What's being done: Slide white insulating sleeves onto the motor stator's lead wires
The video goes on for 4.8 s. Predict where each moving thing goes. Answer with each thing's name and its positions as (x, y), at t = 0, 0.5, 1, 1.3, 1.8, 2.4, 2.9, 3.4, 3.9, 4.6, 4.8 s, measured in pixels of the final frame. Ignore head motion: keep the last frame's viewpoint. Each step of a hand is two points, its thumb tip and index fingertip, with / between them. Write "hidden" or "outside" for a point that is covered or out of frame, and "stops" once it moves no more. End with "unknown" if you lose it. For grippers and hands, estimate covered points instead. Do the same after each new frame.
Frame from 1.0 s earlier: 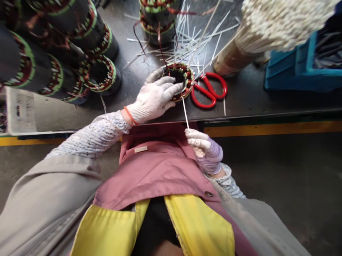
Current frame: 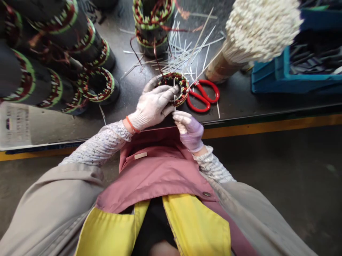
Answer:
copper-wound motor stator: (173, 89) (172, 88) (172, 88) (174, 83) (162, 90) (161, 99) (160, 99) (159, 95) (156, 92) stops
red-handled scissors: (201, 94) (201, 94) (201, 94) (201, 94) (197, 97) (211, 118) (198, 123) (202, 114) (204, 117) (201, 107) (209, 107)
thin white sleeve strip: (175, 96) (177, 112) (180, 104) (188, 89) (176, 114) (176, 114) (176, 114) hidden hidden hidden hidden
left hand: (174, 108)/(179, 90) (177, 106)/(180, 107) (177, 106)/(180, 105) (175, 112)/(179, 110) (159, 105)/(165, 101) (166, 113)/(168, 106) (166, 114)/(168, 108) (158, 113)/(163, 108) (165, 110)/(174, 110) (176, 107)/(186, 100) (168, 111)/(183, 100)
right hand: (179, 125)/(175, 122) (176, 116)/(178, 118) (176, 116)/(182, 119) (186, 87)/(180, 102) (210, 99)/(210, 91) (206, 116)/(207, 102) (196, 120)/(195, 109) (200, 114)/(198, 102) (200, 117)/(198, 105) (196, 106)/(193, 96) (198, 105)/(198, 96)

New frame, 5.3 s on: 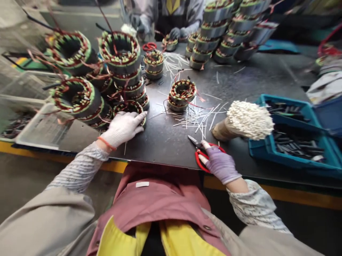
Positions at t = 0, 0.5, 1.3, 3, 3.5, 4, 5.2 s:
copper-wound motor stator: (183, 92) (184, 89) (180, 140) (182, 138) stops
red-handled scissors: (203, 151) (209, 146) (213, 153) stops
thin white sleeve strip: hidden hidden hidden hidden hidden (192, 148) (183, 144)
left hand: (142, 127)/(145, 115) (187, 100)/(192, 84) (159, 136)/(160, 142) (178, 150)/(181, 147) (179, 150)/(183, 143) (182, 151)/(184, 146) (183, 146)/(186, 139)
right hand: (201, 155)/(203, 143) (206, 152)/(204, 145) (202, 134)/(202, 136) (267, 133)/(268, 125) (258, 127)/(256, 120) (204, 164)/(201, 161) (184, 157)/(184, 155)

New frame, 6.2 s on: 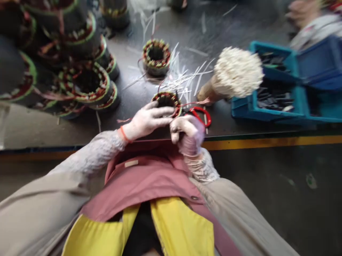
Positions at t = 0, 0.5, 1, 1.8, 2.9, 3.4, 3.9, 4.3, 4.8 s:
copper-wound motor stator: (166, 106) (162, 111) (168, 113) (171, 109) stops
thin white sleeve strip: (175, 117) (207, 112) stops
thin white sleeve strip: hidden hidden (199, 117) (177, 135) (175, 126) (174, 126) (174, 124) (174, 124) (177, 121)
left hand: (165, 126)/(170, 122) (150, 119)/(160, 119) (166, 129)/(171, 123) (171, 124)/(174, 117) (171, 123)/(175, 113) (171, 124)/(175, 126) (169, 122)/(176, 114) (170, 122)/(177, 113) (171, 122)/(179, 115)
right hand: (181, 122)/(180, 133) (234, 91)/(242, 84) (201, 147)/(200, 146) (182, 157)/(179, 154) (173, 132)/(172, 131) (168, 127)/(171, 129) (171, 124)/(172, 127) (172, 126)/(173, 125) (170, 125)/(175, 124)

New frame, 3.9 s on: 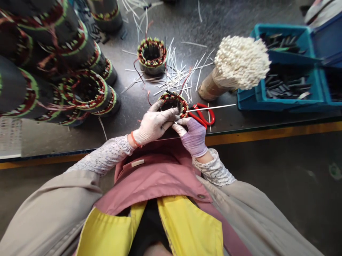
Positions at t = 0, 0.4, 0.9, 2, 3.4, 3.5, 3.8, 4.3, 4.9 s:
copper-wound motor stator: (173, 107) (172, 108) (173, 106) (171, 104) (170, 100) (170, 101) (174, 108) (175, 105) (166, 107)
thin white sleeve strip: (177, 122) (177, 122) (181, 117) (176, 127) (174, 123) (173, 125) (174, 133) (179, 126) (202, 102)
left hand: (172, 120)/(178, 111) (172, 120)/(179, 110) (174, 119)/(181, 111) (175, 121)/(182, 119) (174, 118)/(179, 115) (175, 118)/(180, 114) (176, 121)/(182, 118) (177, 123)/(178, 120) (155, 116)/(166, 117)
right hand: (174, 122)/(176, 124) (175, 124)/(176, 123) (173, 123)/(178, 121) (173, 130)/(174, 134) (174, 132)/(173, 134) (175, 133)/(174, 135) (178, 145)/(177, 148) (188, 125)/(189, 128) (222, 81)/(233, 73)

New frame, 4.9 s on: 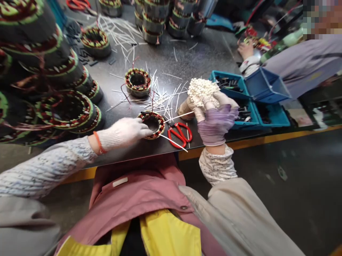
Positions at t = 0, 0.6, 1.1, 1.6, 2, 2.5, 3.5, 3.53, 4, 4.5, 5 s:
thin white sleeve strip: hidden (221, 103) (155, 133) (166, 146) (159, 149) (157, 137) (158, 142) stops
left hand: (140, 133)/(150, 134) (146, 136)/(149, 134) (151, 138)/(154, 135) (152, 138)/(157, 132) (154, 136)/(158, 129) (155, 134)/(157, 125) (156, 136)/(160, 137) stops
right hand: (195, 108)/(201, 102) (235, 95)/(227, 94) (157, 153)/(157, 150) (172, 172)/(169, 172) (168, 173)/(165, 171) (158, 145)/(158, 143) (157, 144)/(158, 145) (157, 144)/(159, 145) (157, 144)/(158, 145) (156, 145)/(158, 147) (154, 138)/(157, 139)

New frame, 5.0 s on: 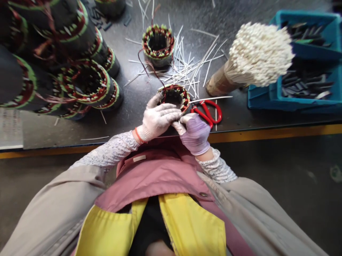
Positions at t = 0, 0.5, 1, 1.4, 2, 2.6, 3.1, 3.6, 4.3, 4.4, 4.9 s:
copper-wound motor stator: (174, 100) (171, 103) (171, 102) (166, 109) (165, 109) (163, 108) (160, 102) (60, 70) stops
copper-wound motor stator: (158, 45) (158, 45) (158, 45) (158, 45) (158, 45) (158, 45) (158, 45) (158, 45) (163, 95) (162, 104) (166, 107)
red-handled scissors: (206, 112) (206, 112) (202, 113) (204, 138) (200, 131) (197, 119) (212, 116) (202, 117) (205, 117) stops
thin white sleeve strip: (179, 121) (178, 114) (185, 124) (185, 124) hidden hidden hidden hidden hidden hidden hidden
left hand: (176, 116)/(180, 116) (175, 118)/(178, 116) (169, 120)/(173, 112) (167, 125)/(169, 116) (165, 124)/(167, 116) (174, 120)/(183, 106) (166, 119)/(172, 92) (105, 90)/(97, 57) (166, 111)/(168, 98) (164, 121)/(167, 109) (180, 115)/(184, 100)
right hand: (174, 116)/(177, 118) (186, 82)/(187, 102) (204, 119)/(208, 105) (202, 137)/(201, 123) (199, 130)/(200, 116) (195, 117)/(194, 103) (201, 115)/(202, 105) (198, 119)/(201, 105) (242, 80)/(256, 68) (244, 68)/(249, 62) (197, 150)/(191, 147)

